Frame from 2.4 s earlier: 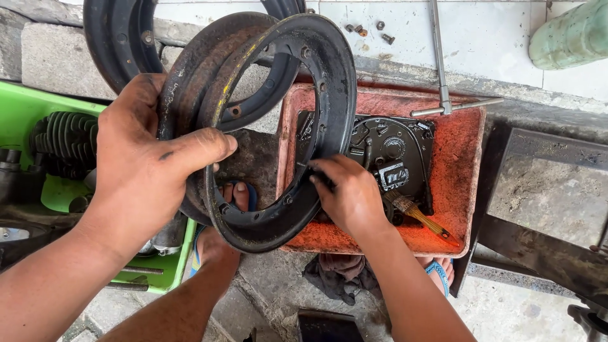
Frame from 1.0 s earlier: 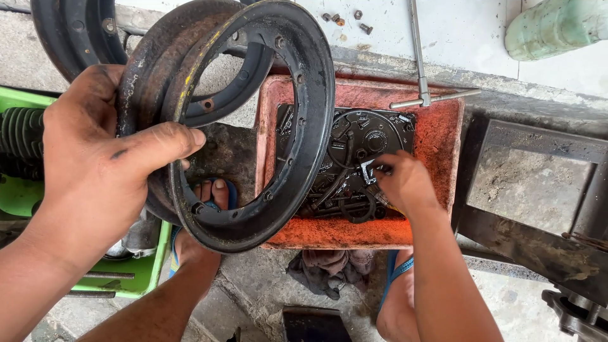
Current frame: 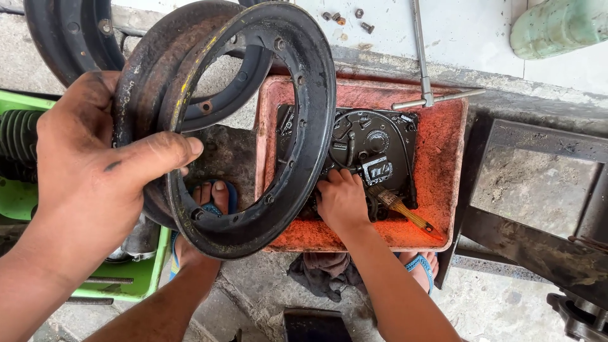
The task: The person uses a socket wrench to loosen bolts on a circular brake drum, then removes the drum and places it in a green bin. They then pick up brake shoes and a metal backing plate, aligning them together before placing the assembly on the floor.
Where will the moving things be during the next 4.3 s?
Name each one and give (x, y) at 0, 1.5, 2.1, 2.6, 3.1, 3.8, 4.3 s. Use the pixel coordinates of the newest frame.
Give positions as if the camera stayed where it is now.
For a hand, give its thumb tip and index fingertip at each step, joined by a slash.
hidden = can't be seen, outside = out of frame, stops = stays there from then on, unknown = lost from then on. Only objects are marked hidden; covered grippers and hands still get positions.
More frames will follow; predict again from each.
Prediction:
left hand: (195, 139)/(162, 101) (195, 138)/(170, 101) (201, 139)/(169, 97) (206, 140)/(173, 105) stops
right hand: (322, 196)/(323, 194) (376, 173)/(386, 161) (382, 201)/(363, 169) (359, 206)/(338, 189) (352, 193)/(349, 178) (337, 181)/(329, 170) (328, 188)/(341, 180)

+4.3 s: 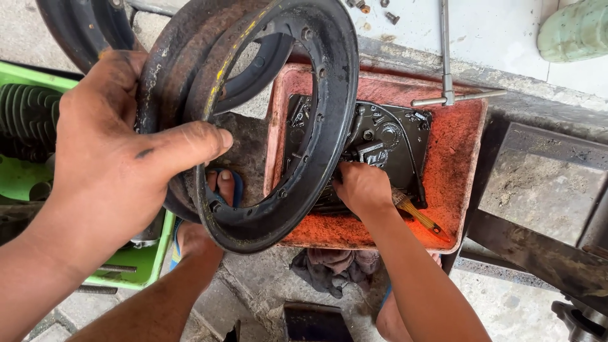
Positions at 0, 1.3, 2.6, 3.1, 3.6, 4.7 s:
right hand: (334, 183)/(348, 176) (338, 199)/(333, 187) (261, 221)/(251, 207) (285, 217)/(275, 199) (419, 143)/(426, 129) (397, 158)/(401, 146)

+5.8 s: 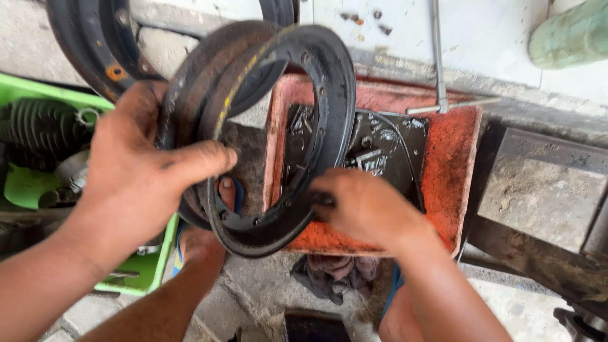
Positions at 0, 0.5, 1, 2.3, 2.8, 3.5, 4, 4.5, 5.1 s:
black wheel rim with yellow paint marks: (258, 138) (258, 145) (264, 151) (184, 158) outside outside outside outside outside
narrow black rim half with studs: (171, 24) (171, 24) (171, 24) (171, 24) (171, 24) (171, 24) (171, 24) (171, 24) (182, 10)
left hand: (234, 153)/(201, 114) (219, 157)/(200, 123) (223, 167)/(206, 131) (35, 133)/(60, 136) outside outside outside outside (205, 130)/(213, 102)
right hand: (310, 209)/(305, 202) (262, 230)/(268, 225) (263, 231)/(267, 228) (304, 190)/(303, 188) (132, 126)/(148, 108) (22, 96)/(43, 115) (66, 105)/(128, 91) (167, 222)/(176, 198) (492, 330)/(491, 239)

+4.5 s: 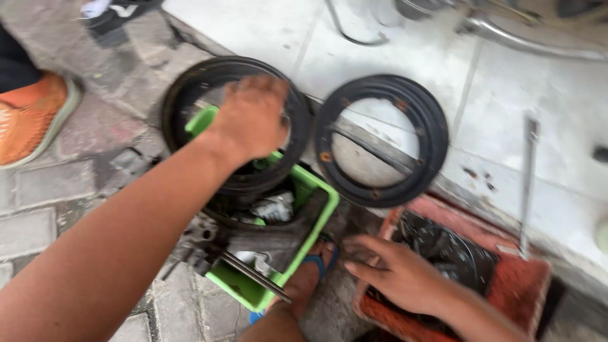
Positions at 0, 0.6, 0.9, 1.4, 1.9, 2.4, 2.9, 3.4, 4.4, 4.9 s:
narrow black rim half with studs: (380, 141) (371, 137) (385, 136) (501, 177) outside outside outside (587, 227) outside outside
wide rusty black rim half: (382, 142) (374, 135) (389, 133) (493, 225) outside outside outside outside outside outside
left hand: (283, 123)/(282, 89) (346, 206)/(357, 190) (363, 209)/(369, 186) (494, 195)/(493, 188) outside outside outside outside outside outside
right hand: (348, 265)/(340, 249) outside outside outside outside outside outside outside outside outside

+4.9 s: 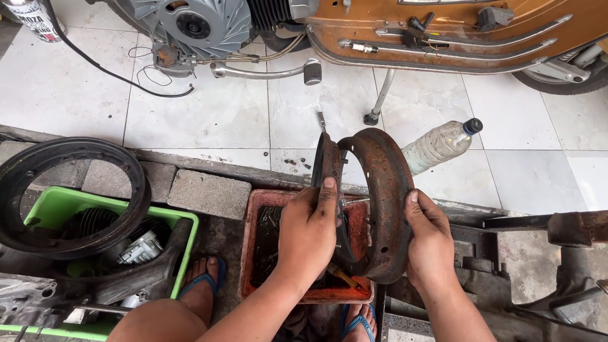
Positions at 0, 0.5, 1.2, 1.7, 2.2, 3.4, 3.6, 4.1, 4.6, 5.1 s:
narrow black rim half with studs: (331, 201) (314, 202) (323, 209) (329, 220) (318, 219) (312, 233) (310, 235) (332, 224) (349, 185) (337, 211)
wide rusty black rim half: (375, 205) (367, 206) (370, 207) (367, 222) (369, 225) (346, 242) (350, 242) (338, 227) (353, 189) (342, 215)
left hand: (331, 181)/(343, 212) (339, 182)/(329, 222) (346, 197)/(341, 233) (345, 202)/(344, 235) (358, 208)/(353, 226) (377, 259)/(339, 224) (370, 281)/(344, 235) (370, 281)/(371, 260) (380, 261)/(380, 247) (366, 280)/(373, 244)
right hand: (413, 194)/(395, 188) (406, 197)/(406, 192) (404, 194)/(387, 186) (393, 198)/(385, 190) (401, 191)/(387, 192) (357, 194)/(344, 201) (361, 195)/(348, 203) (390, 218)/(395, 188) (419, 216)/(430, 184) (397, 194)/(407, 171)

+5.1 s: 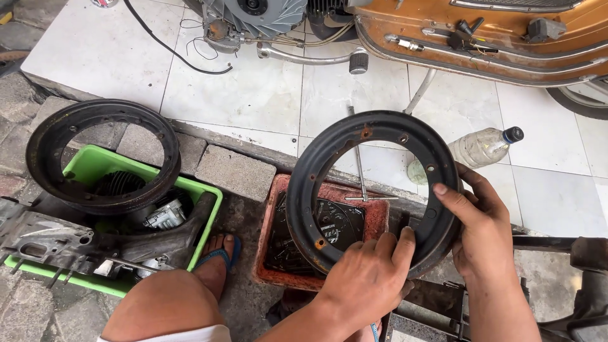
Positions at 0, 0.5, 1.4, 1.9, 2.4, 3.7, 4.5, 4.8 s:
narrow black rim half with studs: (373, 197) (359, 243) (403, 191) (415, 188) (392, 201) (284, 170) (281, 163) (278, 166)
wide rusty black rim half: (378, 201) (387, 255) (454, 245) (418, 192) (395, 203) (284, 168) (281, 161) (278, 165)
left hand: (395, 266)/(407, 233) (411, 280)/(395, 225) (419, 262)/(425, 204) (308, 138)/(329, 125) (340, 149)/(326, 148) (253, 142)/(238, 162) (245, 139)/(234, 158) (245, 140)/(234, 158)
right hand: (439, 186)/(448, 166) (420, 188)/(414, 186) (497, 189)/(404, 170) (562, 233)/(475, 187) (458, 222)/(454, 214) (323, 164)/(327, 161) (322, 158)/(327, 156) (339, 164)/(337, 145)

